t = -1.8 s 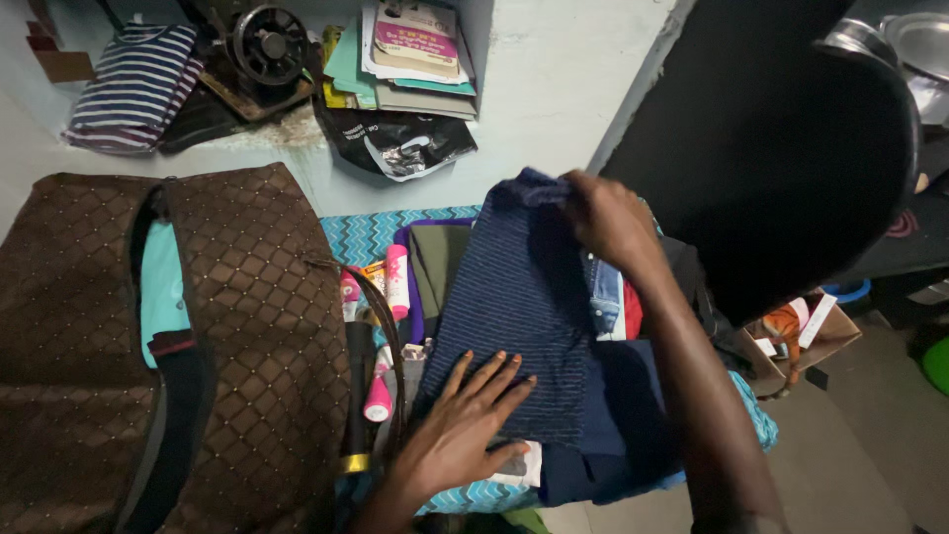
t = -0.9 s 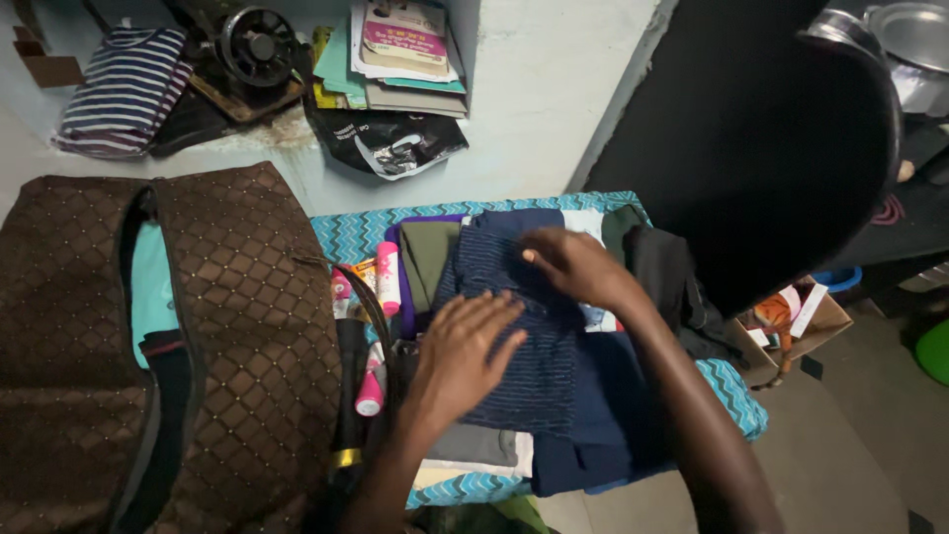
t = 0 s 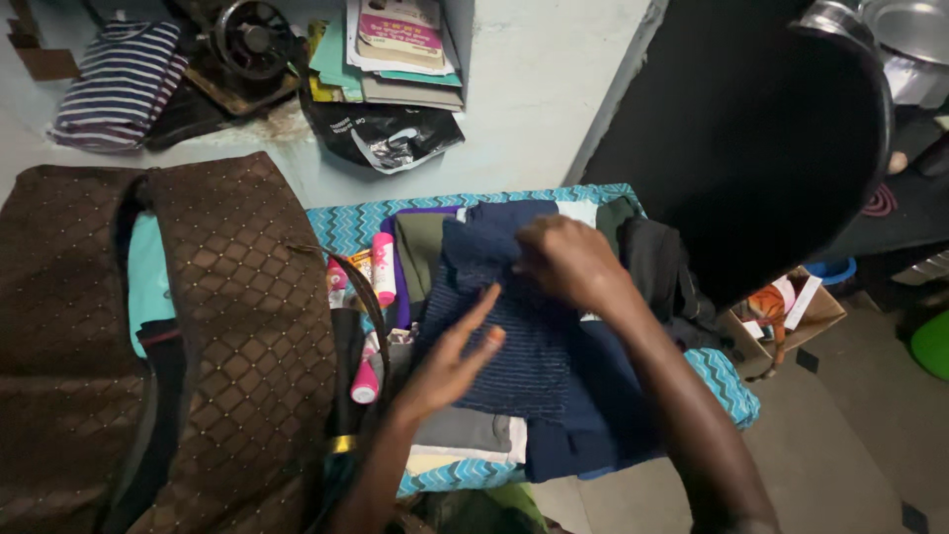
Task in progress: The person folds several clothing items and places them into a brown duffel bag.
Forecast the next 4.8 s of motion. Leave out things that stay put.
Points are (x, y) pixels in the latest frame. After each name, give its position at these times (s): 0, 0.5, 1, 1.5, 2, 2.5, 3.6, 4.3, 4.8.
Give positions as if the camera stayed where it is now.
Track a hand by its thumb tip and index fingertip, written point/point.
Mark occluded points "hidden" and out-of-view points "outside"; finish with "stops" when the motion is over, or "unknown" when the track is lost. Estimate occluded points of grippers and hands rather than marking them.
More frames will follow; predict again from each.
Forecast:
navy pinstriped garment: (497, 334) (491, 355) (489, 353) (491, 361) (493, 359) (498, 360) (483, 361) (480, 387) (401, 392)
left hand: (500, 336)/(495, 290) (407, 304)/(458, 323) (452, 342)/(431, 293) (498, 370)/(492, 307) (491, 359)/(457, 300) (495, 368)/(470, 309) (462, 351)/(403, 291) (464, 377)/(432, 312) (368, 421)/(292, 349)
right hand: (522, 270)/(530, 252) (522, 408)/(493, 366) (513, 433)/(481, 381) (450, 368)/(466, 306) (496, 373)/(532, 317) (516, 377)/(565, 323) (520, 365)/(545, 316) (487, 378)/(505, 329) (450, 388)/(471, 347)

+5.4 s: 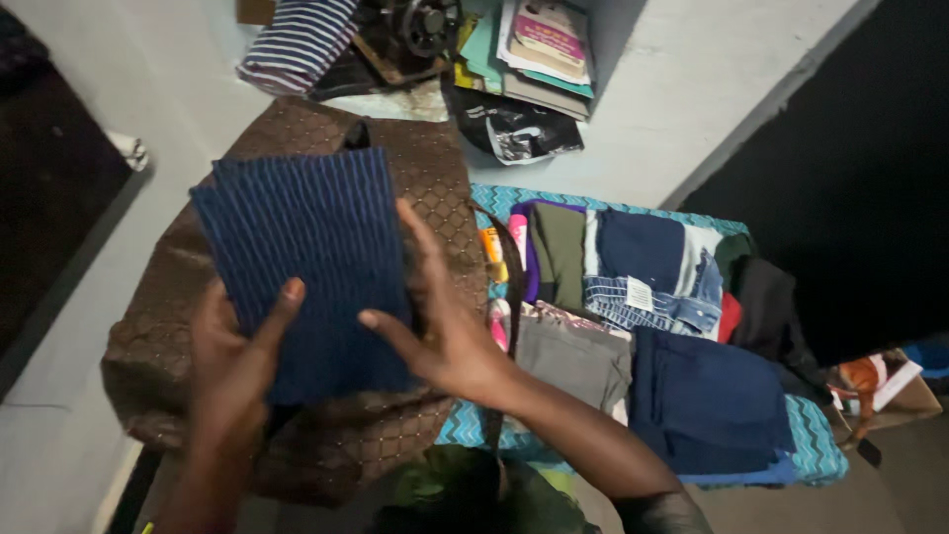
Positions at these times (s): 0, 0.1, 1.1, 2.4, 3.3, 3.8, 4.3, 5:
navy pinstriped garment: (311, 270) (295, 277) (369, 275) (379, 281) (351, 312) stops
brown patterned duffel bag: (297, 304) (297, 304) (315, 307) (319, 304) (309, 299) stops
left hand: (295, 292)/(280, 281) (273, 284)/(267, 264) (352, 274)/(343, 260) (427, 347)/(437, 301) (443, 346)/(455, 271) (619, 378)/(637, 326) (632, 344)/(659, 303) (620, 298)/(644, 288)
right hand: (365, 317)/(410, 201) (327, 327)/(340, 208) (415, 420)/(395, 369) (406, 421)/(385, 387) (469, 418)/(459, 366) (613, 422)/(606, 360) (665, 370)/(685, 331) (666, 373)/(682, 334)

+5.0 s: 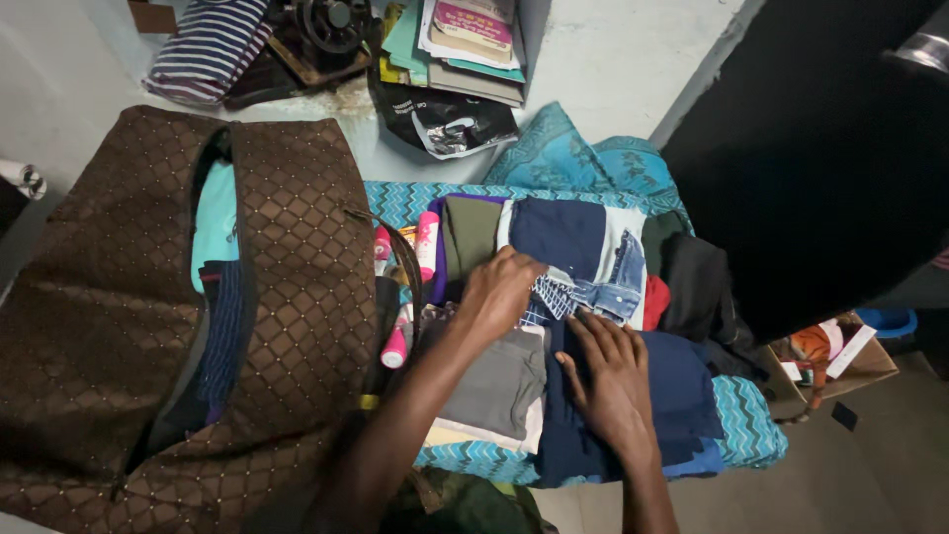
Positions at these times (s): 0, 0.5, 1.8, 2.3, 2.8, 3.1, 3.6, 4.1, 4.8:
light denim shorts with navy patch: (572, 260) (585, 249) (631, 210) (638, 204) (609, 213) (611, 200) (646, 170) (700, 125) (582, 308)
left hand: (518, 283)/(543, 271) (549, 235)/(578, 208) (539, 278)/(575, 249) (582, 305)/(588, 273) (592, 182)/(590, 142) (584, 215)/(530, 162) (568, 275)/(540, 258) (534, 179)/(519, 148) (520, 280)/(504, 247)
right hand: (560, 358)/(573, 316) (556, 286)/(620, 201) (720, 151)/(714, 112) (727, 141)/(738, 110) (596, 304)/(662, 147) (677, 161)/(691, 111) (801, 121)/(821, 70) (944, 173)/outside (754, 302)/(752, 288)

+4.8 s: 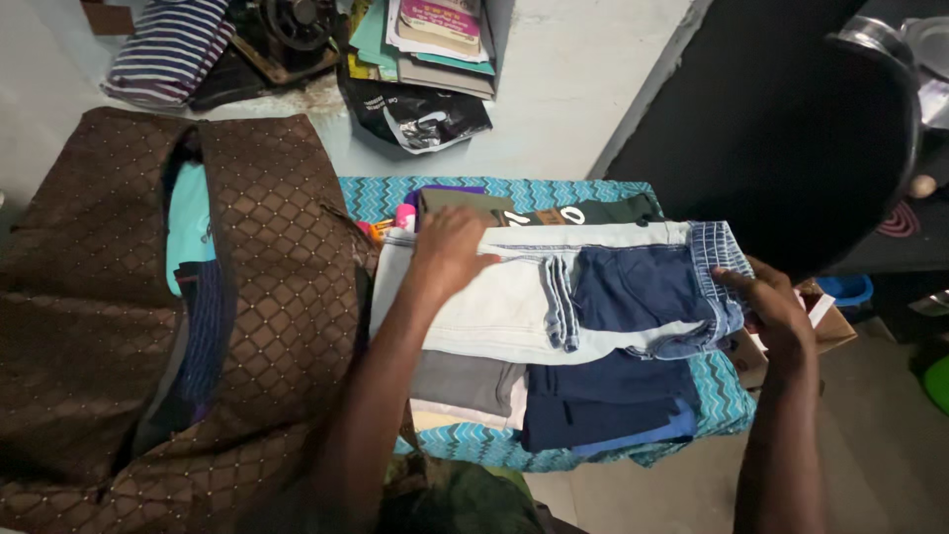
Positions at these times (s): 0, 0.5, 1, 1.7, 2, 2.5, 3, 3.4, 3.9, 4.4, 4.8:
light denim shorts with navy patch: (560, 291) (560, 281) (474, 281) (455, 287) (459, 282) (467, 286) (468, 286) (471, 283) (479, 282) (492, 282) (512, 271)
left hand: (498, 264)/(480, 234) (601, 380)/(584, 296) (597, 387)/(560, 323) (562, 427)/(543, 381) (543, 275)/(519, 230) (493, 276)/(455, 228) (466, 284)/(429, 233) (445, 285)/(387, 243) (452, 269)/(376, 225) (454, 274)/(363, 220) (464, 278)/(399, 218)
right hand: (720, 273)/(718, 260) (717, 249)/(757, 201) (466, 245)/(452, 186) (490, 251)/(484, 223) (492, 282)/(500, 220) (477, 283)/(498, 233) (488, 285)/(523, 242) (499, 286)/(532, 243) (520, 295)/(564, 261) (541, 306)/(560, 273) (556, 303)/(580, 263)

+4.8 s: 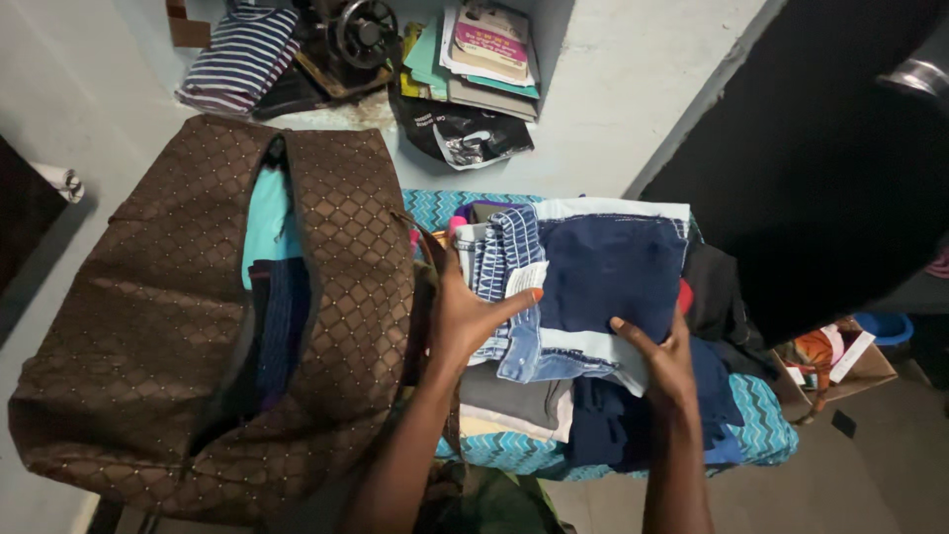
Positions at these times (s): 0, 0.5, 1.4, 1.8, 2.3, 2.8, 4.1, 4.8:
light denim shorts with navy patch: (575, 291) (571, 317) (549, 338) (548, 342) (544, 339) (544, 341) (560, 333) (559, 315)
left hand: (534, 294)/(475, 232) (519, 347)/(511, 321) (499, 358)/(491, 340) (498, 360)/(491, 341) (501, 360)/(494, 344) (499, 358)/(494, 343) (530, 353)/(513, 332) (546, 366)/(573, 358)
right hand: (614, 326)/(638, 289) (625, 317)/(650, 268) (507, 331)/(520, 277) (534, 352)/(543, 304) (579, 316)/(610, 278) (548, 290)/(549, 255) (545, 362)/(560, 304) (542, 401)/(540, 384)

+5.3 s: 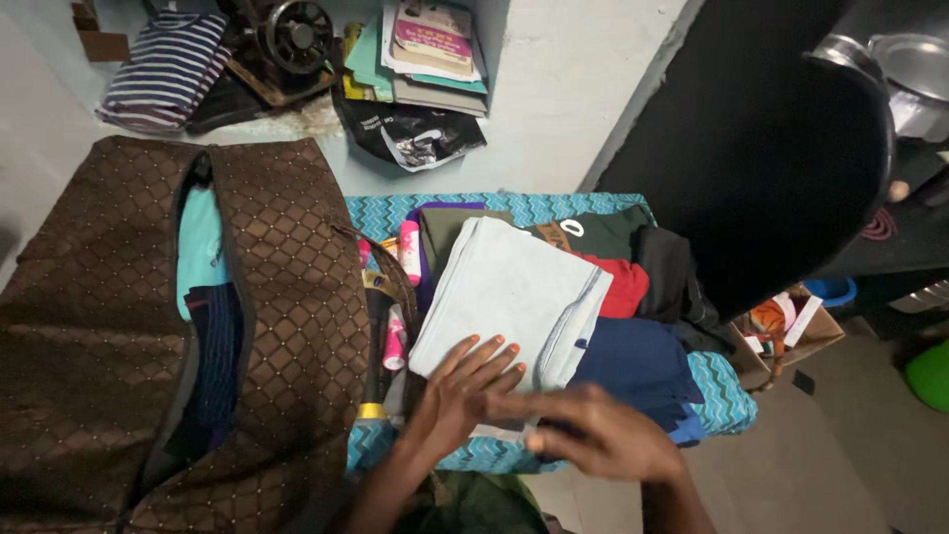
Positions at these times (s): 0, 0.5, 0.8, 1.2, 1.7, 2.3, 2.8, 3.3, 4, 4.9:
left hand: (493, 401)/(518, 368) (487, 392)/(515, 371) (487, 389)/(516, 367) (482, 387)/(513, 370) (483, 387)/(515, 368) (521, 403)/(530, 351) (531, 272)/(527, 236) (525, 271)/(484, 217) (501, 354)/(495, 301) (500, 371)/(476, 323)
right hand: (519, 442)/(488, 391) (504, 293)/(508, 245) (550, 263)/(580, 221) (453, 338)/(444, 282) (466, 263)/(486, 217) (571, 291)/(597, 254) (531, 288)/(545, 246) (544, 299)/(571, 261) (489, 364)/(507, 313) (470, 318)/(482, 263)

